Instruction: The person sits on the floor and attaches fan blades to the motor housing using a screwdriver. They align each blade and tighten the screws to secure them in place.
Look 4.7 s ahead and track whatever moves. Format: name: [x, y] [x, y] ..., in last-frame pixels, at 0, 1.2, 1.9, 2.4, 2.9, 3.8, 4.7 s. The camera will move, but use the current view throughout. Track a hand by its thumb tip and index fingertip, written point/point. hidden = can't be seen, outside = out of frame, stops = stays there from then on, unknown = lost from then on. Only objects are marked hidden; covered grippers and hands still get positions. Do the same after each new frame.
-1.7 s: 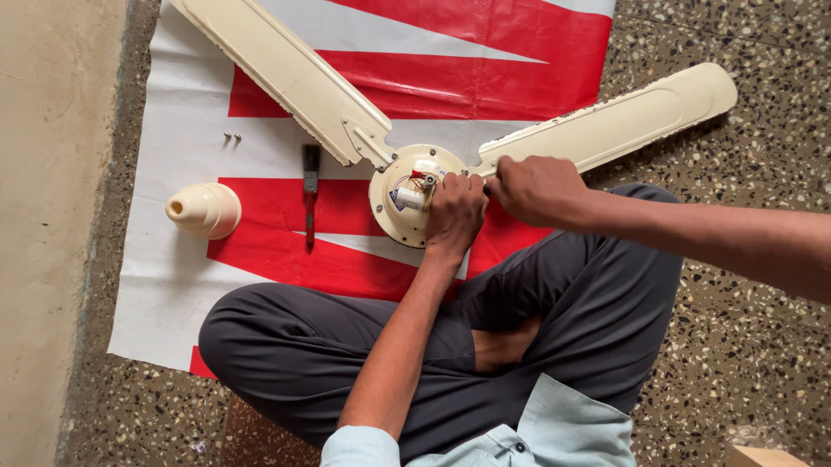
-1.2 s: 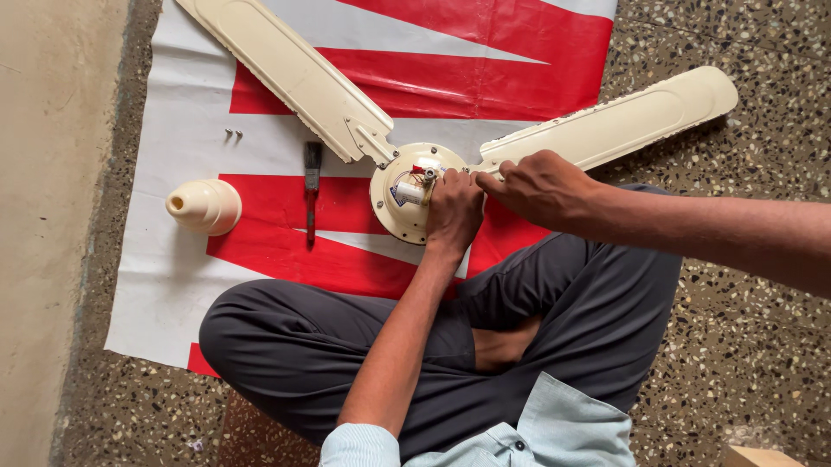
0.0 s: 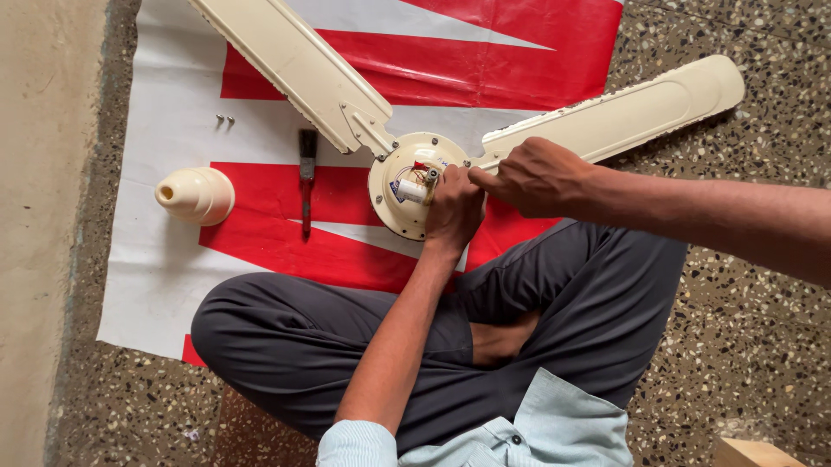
right hand: [507, 178]/[485, 166] [512, 176]/[500, 167] [506, 162]/[499, 155] [498, 179]/[509, 167] [513, 179]/[497, 164] [520, 178]/[511, 167] [512, 183]/[501, 167]

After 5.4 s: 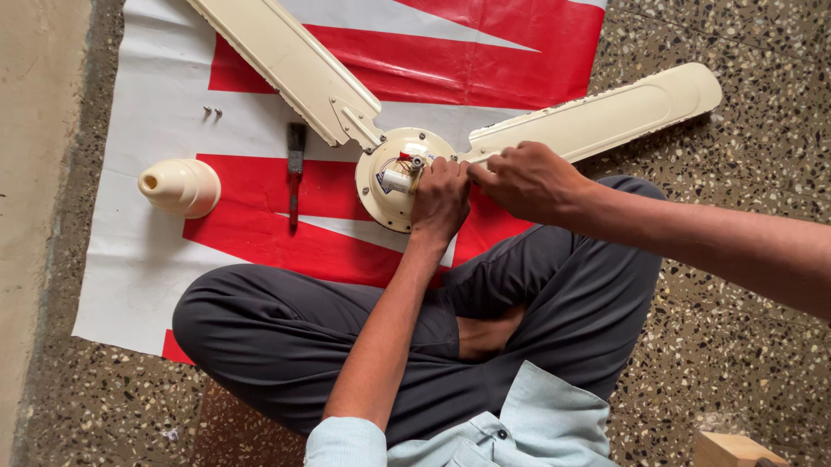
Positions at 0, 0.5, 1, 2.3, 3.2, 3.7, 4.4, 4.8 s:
black-handled screwdriver: hidden [493, 172] hidden [476, 174] [474, 180] [476, 178] [479, 175] hidden
right hand: [488, 192]/[491, 171] [479, 179]/[498, 175] [496, 175]/[483, 164] [478, 184]/[496, 172] [485, 187]/[492, 170] [484, 188]/[482, 164] [477, 171]/[497, 181] [497, 182]/[473, 159]

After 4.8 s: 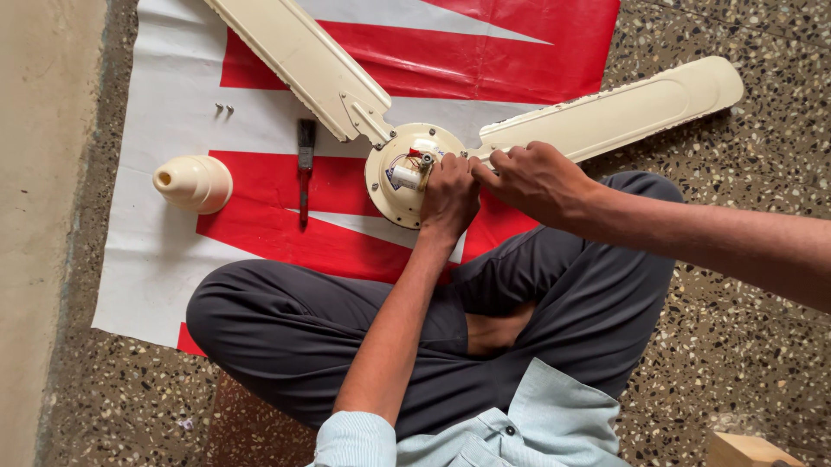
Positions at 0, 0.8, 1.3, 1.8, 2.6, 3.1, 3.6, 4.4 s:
right hand: [508, 180]/[484, 157] [506, 177]/[491, 161] [489, 182]/[506, 165] [501, 175]/[493, 163] [501, 192]/[506, 177] [489, 170]/[511, 197] [498, 183]/[490, 169] [506, 183]/[494, 168]

